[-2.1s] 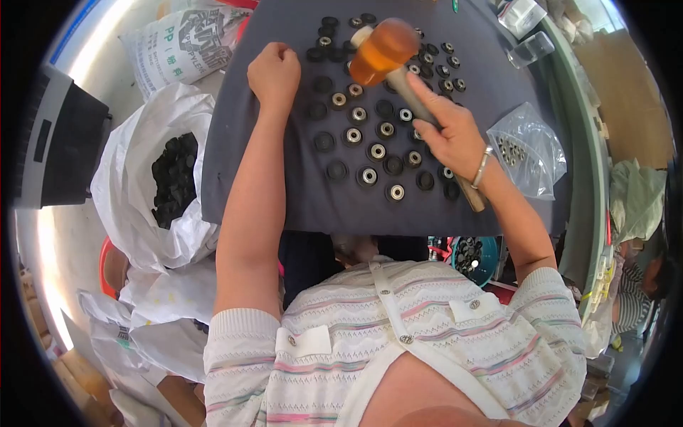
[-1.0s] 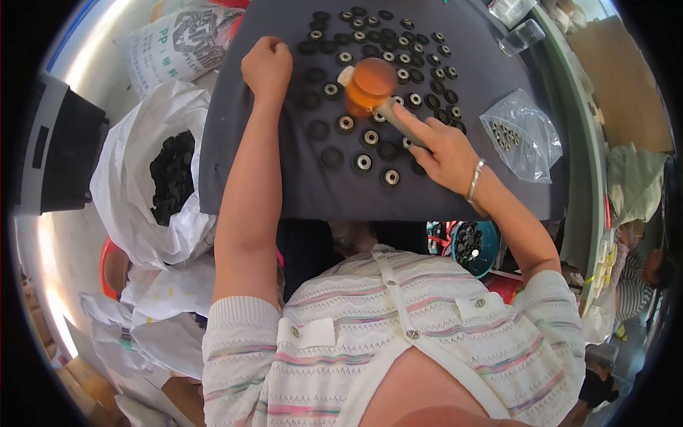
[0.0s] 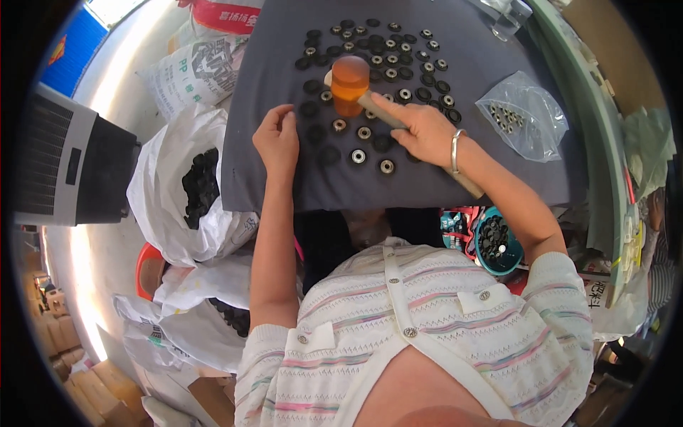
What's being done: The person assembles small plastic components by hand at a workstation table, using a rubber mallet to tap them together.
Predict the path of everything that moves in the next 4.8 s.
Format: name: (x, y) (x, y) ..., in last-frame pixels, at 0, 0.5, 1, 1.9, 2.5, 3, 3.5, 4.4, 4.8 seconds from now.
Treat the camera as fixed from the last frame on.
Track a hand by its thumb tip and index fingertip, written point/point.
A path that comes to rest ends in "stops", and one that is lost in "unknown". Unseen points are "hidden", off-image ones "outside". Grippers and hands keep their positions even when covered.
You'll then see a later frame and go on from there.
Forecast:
orange-headed mallet with wooden handle: (378, 109) (379, 115) (376, 127) (410, 119) (419, 114) (436, 103) (446, 111) (445, 143) (460, 138)
left hand: (289, 114)/(290, 109) (284, 109)/(285, 105) (284, 110)/(284, 107) (282, 107)/(283, 103) (282, 106)/(283, 101) (283, 107)/(284, 102) (281, 107)/(281, 102) stops
right hand: (399, 135)/(374, 96) (402, 145)/(375, 103) (399, 152)/(374, 112) (423, 144)/(405, 101) (420, 128)/(409, 83) (440, 121)/(429, 83) (448, 129)/(442, 87) (450, 167)/(444, 122) (462, 162)/(463, 117)

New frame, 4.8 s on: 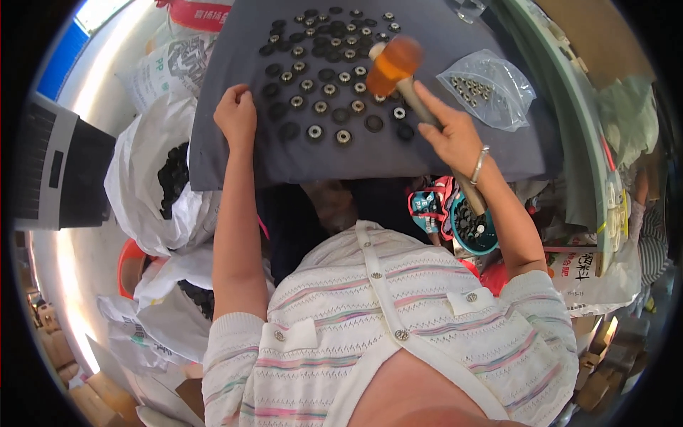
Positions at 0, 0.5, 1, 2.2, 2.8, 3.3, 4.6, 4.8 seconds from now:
orange-headed mallet with wooden handle: (416, 102) (388, 120) (379, 128) (429, 92) (382, 67) (380, 35) (385, 3) (383, 17)
right hand: (421, 126)/(417, 81) (404, 144)/(388, 101) (397, 160)/(374, 110) (432, 118)/(427, 70) (386, 73)/(373, 40) (379, 49)/(369, 16) (381, 5)/outside (380, 21)/outside

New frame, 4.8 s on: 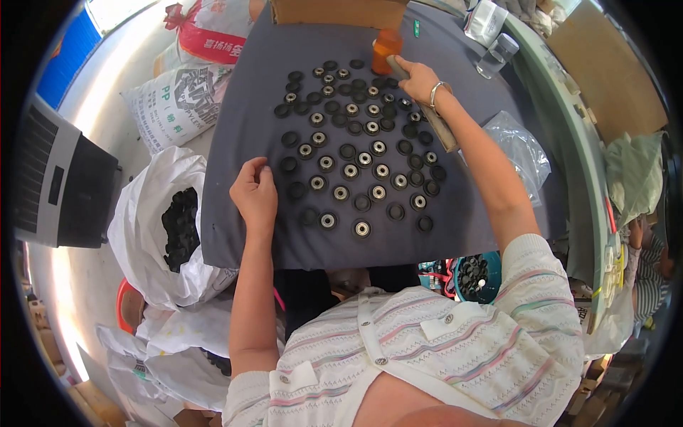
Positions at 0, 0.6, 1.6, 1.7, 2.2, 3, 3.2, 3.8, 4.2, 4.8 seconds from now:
orange-headed mallet with wooden handle: (406, 77) (415, 69) (421, 101) (417, 109) (436, 101) (446, 102) (432, 111) (444, 127) (448, 130) (445, 132)
right hand: (403, 81)/(396, 53) (408, 77)/(403, 50) (418, 112)/(411, 76) (419, 116)/(412, 81) (431, 116)/(426, 80) (439, 116)/(432, 81) (433, 123)/(427, 90) (448, 133)/(442, 95) stops

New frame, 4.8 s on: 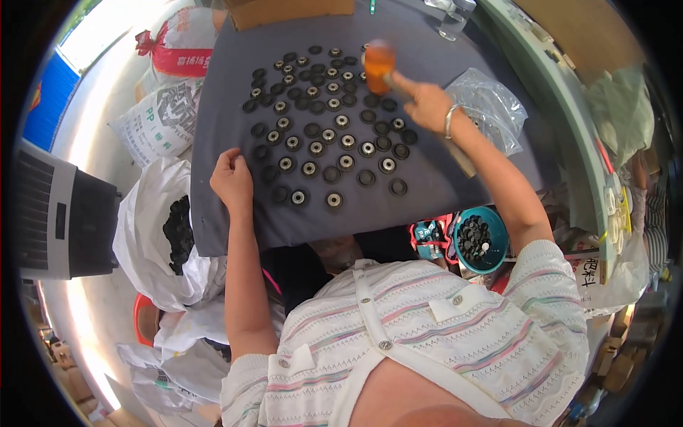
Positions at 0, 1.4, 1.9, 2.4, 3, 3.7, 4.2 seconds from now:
orange-headed mallet with wooden handle: (404, 94) (414, 87) (415, 51) (405, 67) (391, 36) (415, 68) (434, 104)
right hand: (408, 97)/(397, 61) (419, 99)/(407, 66) (413, 64)/(409, 33) (406, 68)/(397, 41) (389, 45)/(380, 26) (416, 79)/(409, 48) (438, 119)/(427, 77)

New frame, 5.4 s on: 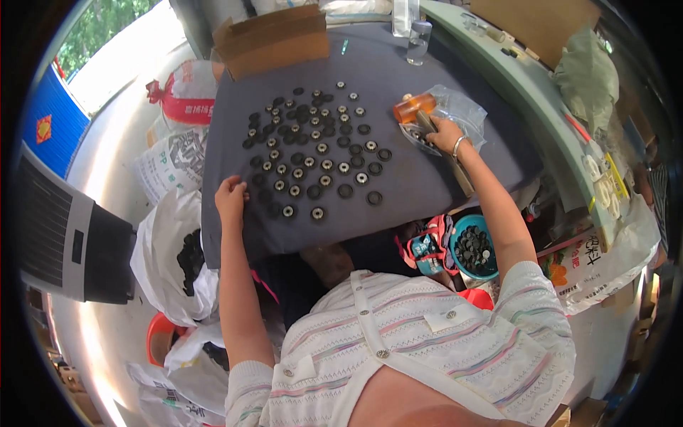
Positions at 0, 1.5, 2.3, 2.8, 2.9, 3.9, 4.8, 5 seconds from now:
black round plastic cap: (384, 155) (393, 153) (390, 167) (362, 179) stops
black round plastic cap: (375, 197) (375, 197) (375, 197) (375, 197) (375, 197) (389, 194) (317, 212) (317, 212)
left hand: (243, 184)/(240, 177) (228, 227)/(214, 222) stops
right hand: (429, 135)/(429, 117) (393, 160)/(390, 146) (396, 173)/(386, 158) (368, 183)/(359, 170) (368, 183)/(360, 170) (399, 201)/(389, 185) (327, 217)/(318, 204) (345, 193)/(338, 181)

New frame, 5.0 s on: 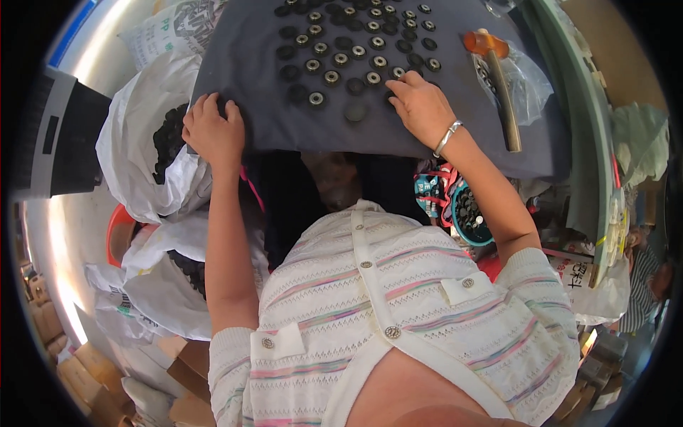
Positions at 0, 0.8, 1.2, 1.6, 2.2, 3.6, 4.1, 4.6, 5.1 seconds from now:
black round plastic cap: (395, 98) (392, 115) (345, 96) (320, 99) (322, 102) (327, 109) stops
black round plastic cap: (298, 93) (298, 93) (298, 93) (298, 93) (298, 93) (318, 63) (310, 62) hidden hidden
black round plastic cap: (289, 73) (289, 73) (289, 73) (289, 73) (289, 73) (289, 73) (289, 73) (264, 82) (281, 88)
right hand: (390, 103)/(387, 86) (399, 126)/(394, 107) (348, 105)/(334, 84) (327, 105)/(316, 89) (321, 111)/(320, 97) (325, 68)/(312, 56) (316, 70)/(311, 59) (271, 92)/(263, 83) (293, 92)/(279, 82)

